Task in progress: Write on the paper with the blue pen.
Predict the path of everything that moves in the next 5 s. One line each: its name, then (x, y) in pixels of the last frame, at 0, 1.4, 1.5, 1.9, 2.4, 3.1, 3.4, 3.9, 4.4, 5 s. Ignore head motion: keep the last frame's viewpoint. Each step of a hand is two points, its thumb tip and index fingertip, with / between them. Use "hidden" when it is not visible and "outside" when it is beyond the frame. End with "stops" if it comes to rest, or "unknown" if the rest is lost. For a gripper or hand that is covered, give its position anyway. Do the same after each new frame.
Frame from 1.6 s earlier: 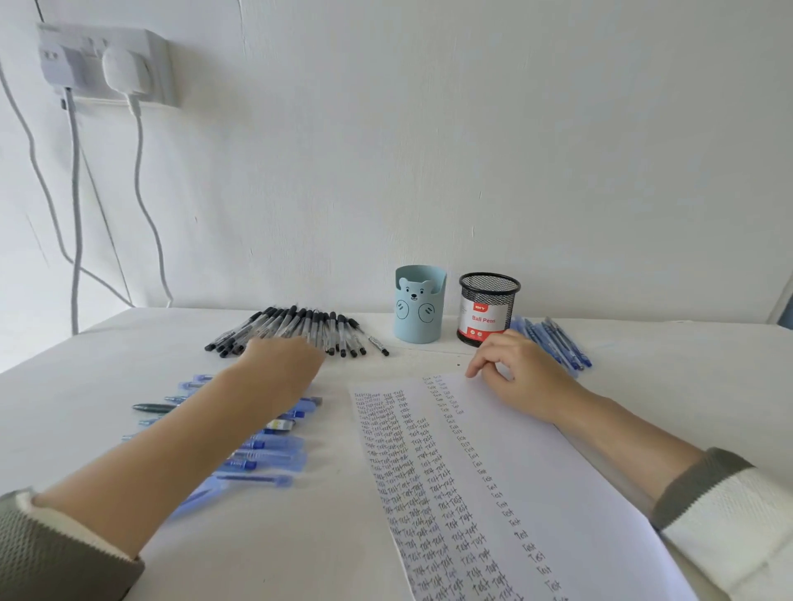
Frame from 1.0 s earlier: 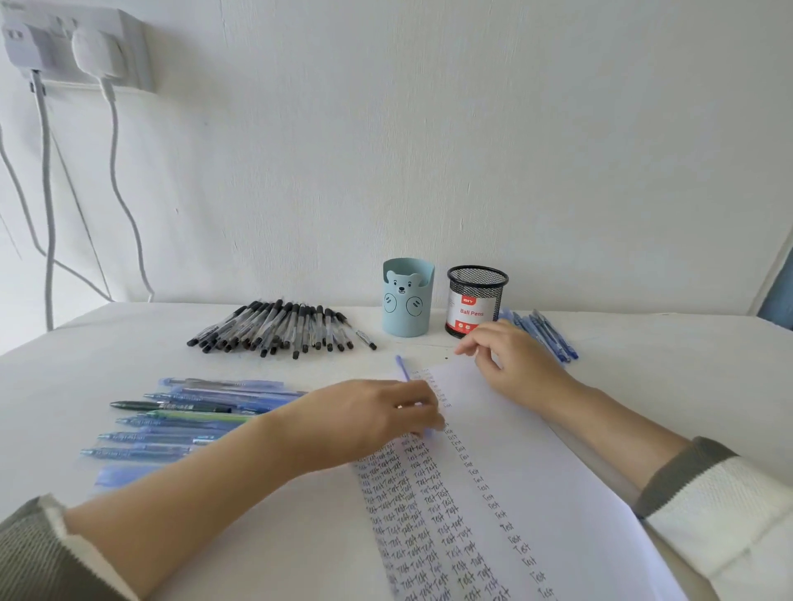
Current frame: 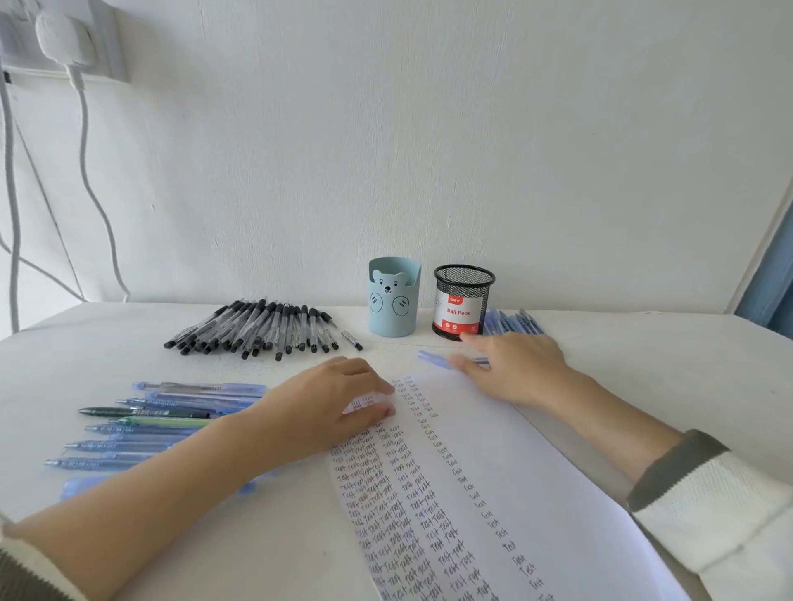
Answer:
light blue ballpoint pen: (471, 362) (462, 354) (463, 354) (462, 351) (463, 352) (496, 342) (467, 294) (482, 358) (455, 362) (457, 339)
translucent blue pen cap: (432, 358) (425, 360) (425, 360) (425, 360) (425, 360) (425, 360) (425, 360) (425, 360) (424, 363) (464, 293)
right hand: (457, 349)/(458, 335) (413, 380)/(438, 396) (414, 379)/(439, 394) (417, 382)/(440, 395) (422, 383)/(443, 397) (423, 340)/(434, 349) (490, 286)/(473, 287) (498, 352)/(479, 353) (472, 362)/(433, 339) (454, 263)/(434, 332)

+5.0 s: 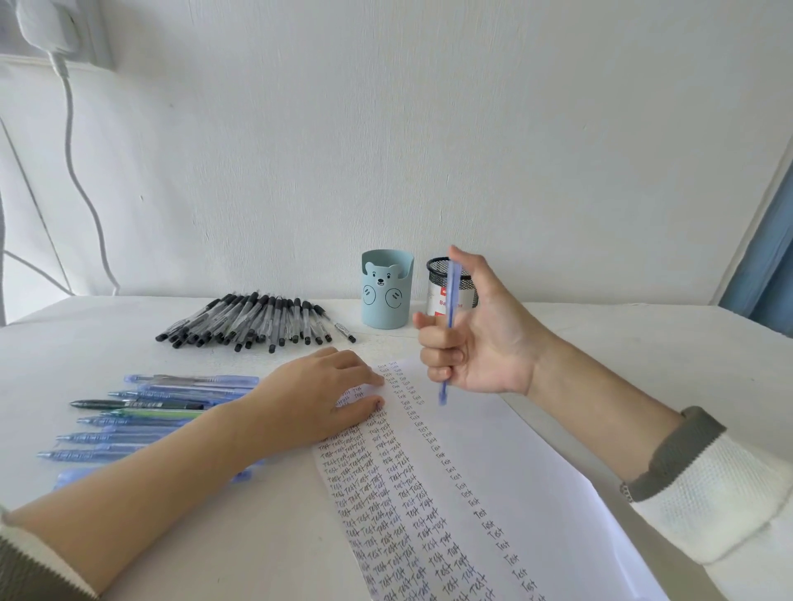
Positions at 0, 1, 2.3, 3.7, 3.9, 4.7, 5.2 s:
clear-barreled blue pen: (191, 379) (191, 379) (397, 377) (461, 345) (465, 353) (450, 346) (451, 345)
translucent blue pen cap: (238, 380) (238, 380) (422, 406) (350, 461) stops
left hand: (383, 398)/(389, 378) (387, 396)/(391, 379) (354, 373)/(360, 367) (366, 402)/(375, 381) (367, 402)/(374, 381) (369, 401)/(371, 383) (374, 396)/(372, 384)
right hand: (446, 253)/(426, 322) (539, 315)/(523, 314) (421, 381)/(362, 389) (416, 332)/(428, 331) (415, 351)/(412, 346) (406, 373)/(433, 384) (407, 374)/(433, 386)

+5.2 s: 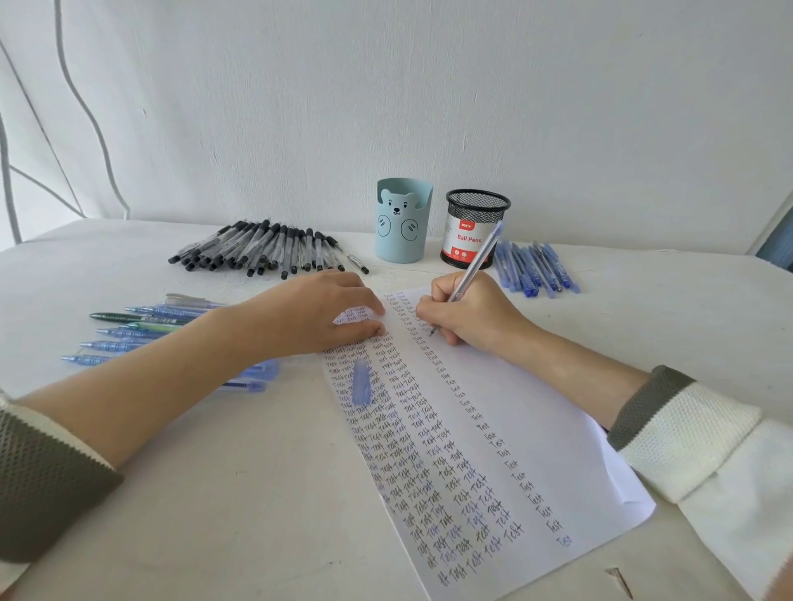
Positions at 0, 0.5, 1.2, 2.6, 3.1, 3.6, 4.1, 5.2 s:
clear-barreled blue pen: (470, 275) (471, 273) (476, 261) (388, 335) (369, 359) (381, 362) (384, 358) (390, 358)
translucent blue pen cap: (361, 383) (361, 383) (361, 383) (361, 383) (354, 399) (371, 411) (371, 411) (379, 389)
left hand: (388, 320)/(384, 314) (389, 328)/(385, 313) (388, 325)/(384, 315) (359, 311)/(379, 310) stops
right hand: (421, 305)/(448, 317) (424, 304)/(449, 316) (430, 269)/(415, 249) (392, 332)/(368, 340) (386, 349)/(346, 348) (406, 347)/(369, 363) (392, 350)/(353, 352) (372, 407)/(368, 351)

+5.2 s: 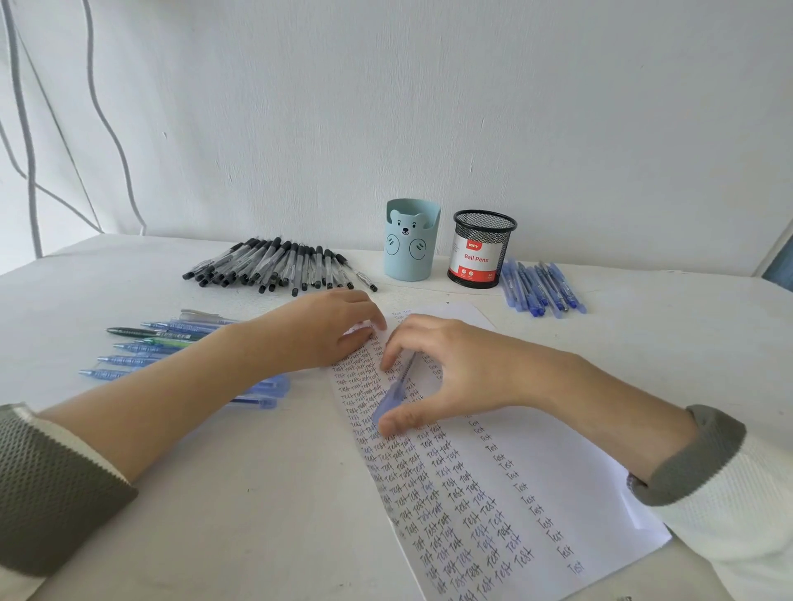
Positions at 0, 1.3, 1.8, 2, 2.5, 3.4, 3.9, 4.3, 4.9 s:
clear-barreled blue pen: (401, 378) (491, 236) (536, 262) (550, 271) (580, 288) stops
translucent blue pen cap: (388, 408) (498, 188) (532, 229) (544, 243) (569, 272) stops
blue pen with gray end: (217, 318) (217, 318) (217, 318) (217, 318) (248, 324) (411, 360) (439, 287) (429, 346) (488, 301)
gray pen cap: hidden hidden hidden hidden (299, 331) (446, 392) (416, 284) (384, 353) (383, 348)
left hand: (372, 328)/(388, 323) (373, 328)/(389, 323) (375, 326)/(391, 322) (364, 315)/(387, 314) (300, 331)/(306, 326) (374, 315)/(375, 316) (361, 317)/(378, 312) (355, 312)/(377, 314) (375, 326)/(388, 318)
right hand: (382, 425)/(377, 369) (475, 243)/(496, 170) (544, 274)/(546, 288) (536, 273)/(542, 293) (463, 284)/(466, 302) (389, 317)/(416, 343) (432, 290)/(418, 294) (403, 349)/(388, 333) (432, 279)/(443, 306)

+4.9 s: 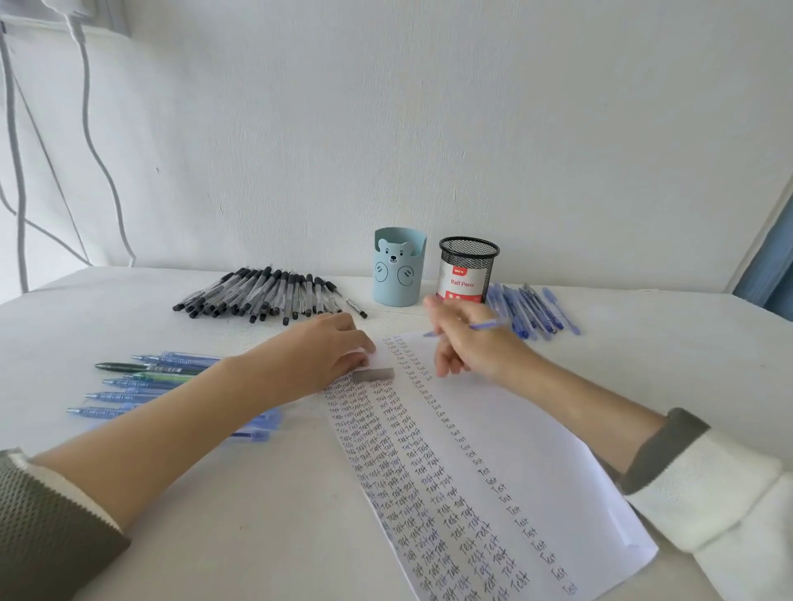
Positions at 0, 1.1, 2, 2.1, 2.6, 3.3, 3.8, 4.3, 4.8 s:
blue pen with gray end: (473, 327) (468, 330) (471, 329) (471, 328) (480, 320) (445, 332) (435, 361) (428, 317) (494, 324)
gray pen cap: (373, 374) (373, 374) (373, 374) (373, 374) (373, 374) (373, 374) (373, 374) (397, 302) (490, 267)
left hand: (365, 353)/(378, 345) (365, 350)/(379, 342) (366, 350)/(380, 342) (366, 349)/(380, 341) (365, 352)/(379, 344) (356, 348)/(380, 339) (353, 346)/(378, 340) (342, 347)/(382, 336) (345, 346)/(384, 334)
right hand: (420, 306)/(431, 332) (424, 348)/(448, 357) (428, 349)/(452, 358) (429, 350)/(454, 358) (428, 334)/(450, 347) (440, 336)/(435, 320) (422, 364)/(406, 365) (420, 312)/(403, 310) (481, 253)/(480, 299)

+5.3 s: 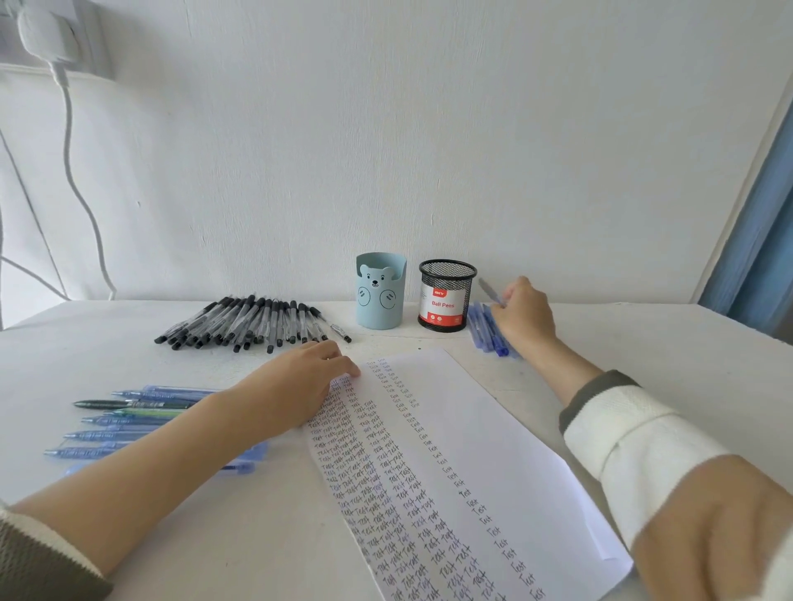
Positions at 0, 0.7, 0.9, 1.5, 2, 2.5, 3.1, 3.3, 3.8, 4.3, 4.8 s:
blue pen with gray end: (498, 299) (455, 331) hidden hidden hidden hidden hidden hidden hidden hidden hidden
gray pen cap: (487, 288) (444, 341) hidden hidden hidden hidden hidden hidden hidden hidden hidden
light blue ballpoint pen: hidden (180, 393) (180, 393) (180, 393) (301, 342) (375, 395) (388, 410) (412, 352) (459, 349) (443, 354) (441, 356)
translucent blue pen cap: hidden hidden hidden (255, 396) (340, 338) (395, 417) (357, 418) stops
left hand: (331, 370)/(367, 358) (332, 369)/(367, 356) (329, 371)/(366, 360) (278, 381)/(281, 368) (331, 337)/(335, 332) (333, 368)/(335, 358) (331, 376)/(365, 372) (333, 375)/(366, 373) (334, 374)/(366, 372) (336, 375)/(366, 372) (368, 392)/(370, 381)
right hand: (500, 303)/(502, 303) (439, 329)/(466, 320) (467, 321)/(480, 316) (447, 286)/(457, 292) (419, 346)/(429, 356) (402, 400)/(361, 400) (365, 418)/(347, 399) (415, 351)/(399, 348) (416, 346)/(409, 348) (405, 376)/(429, 382) (405, 378)/(430, 386)

